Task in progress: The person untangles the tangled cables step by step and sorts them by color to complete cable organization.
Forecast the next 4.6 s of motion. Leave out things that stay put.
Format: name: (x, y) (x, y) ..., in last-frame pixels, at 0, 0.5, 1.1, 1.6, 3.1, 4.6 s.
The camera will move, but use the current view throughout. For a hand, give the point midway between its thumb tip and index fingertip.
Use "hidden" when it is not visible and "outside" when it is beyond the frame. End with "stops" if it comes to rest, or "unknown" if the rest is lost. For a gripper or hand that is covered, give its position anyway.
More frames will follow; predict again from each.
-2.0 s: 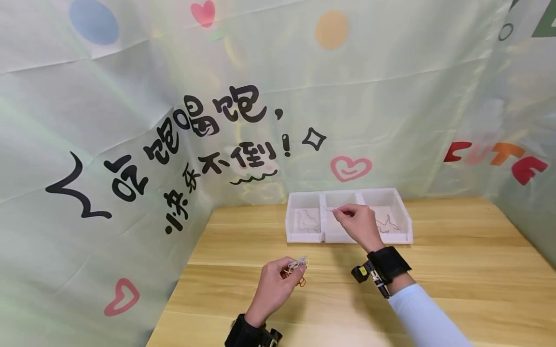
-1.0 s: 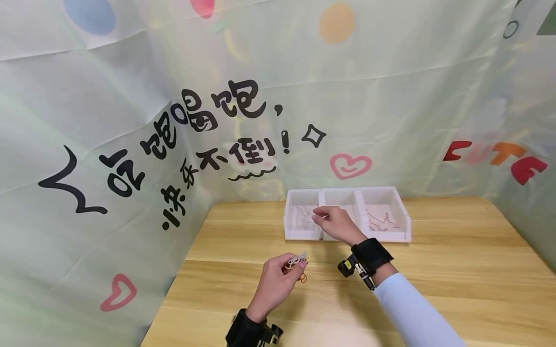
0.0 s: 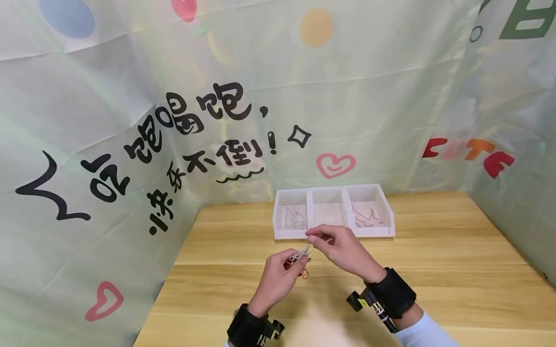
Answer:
tangled bundle of colored cables: (300, 260) (303, 262) (309, 264) (297, 266) (291, 272) (287, 266)
white cable: (301, 254) (305, 257) (313, 258) (333, 250) (322, 213) (294, 217)
yellow cable: hidden hidden hidden (311, 267) (302, 267) (301, 260)
red cable: hidden hidden hidden (299, 273) (291, 281) (281, 270)
left hand: (313, 261) (318, 265) (323, 267) (310, 264) (303, 270) (304, 268)
right hand: (312, 239) (316, 255) (327, 256) (349, 251) (333, 216) (305, 230)

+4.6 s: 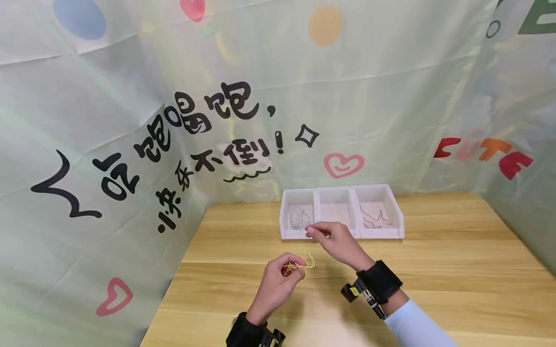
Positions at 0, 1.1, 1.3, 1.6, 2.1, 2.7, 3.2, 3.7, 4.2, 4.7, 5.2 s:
tangled bundle of colored cables: (294, 267) (299, 268) (295, 268) (296, 266) (301, 266) (308, 269) (311, 267) (309, 262) (312, 263) hidden hidden
yellow cable: (308, 261) (312, 267) (314, 263) (328, 249) (346, 223) (337, 207) stops
red cable: (287, 271) (294, 271) (294, 270) (296, 267) (304, 266) (313, 270) (316, 269) (316, 262) (322, 263) (341, 252) (372, 220)
left hand: (310, 270) (315, 269) (313, 264) (313, 265) (314, 269) (319, 270) (321, 266) (321, 263) (323, 262) (319, 263) (314, 263)
right hand: (311, 231) (316, 271) (325, 265) (338, 253) (355, 225) (349, 213) (338, 227) (318, 259) (319, 269) (349, 256) (382, 223)

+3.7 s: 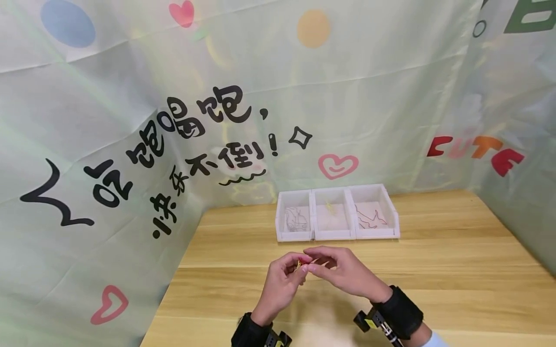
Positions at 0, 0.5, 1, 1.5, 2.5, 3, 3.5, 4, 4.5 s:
red cable: (309, 264) (315, 265) (334, 253) (365, 221) (367, 222) (367, 223) (367, 223) (367, 223) hidden
yellow cable: hidden hidden (290, 267) (292, 266) (300, 268) (309, 269) (312, 268) (318, 257) hidden
right hand: (312, 261) (313, 271) (342, 257) (376, 223) (357, 226) (315, 262) (310, 271) (322, 258) unknown

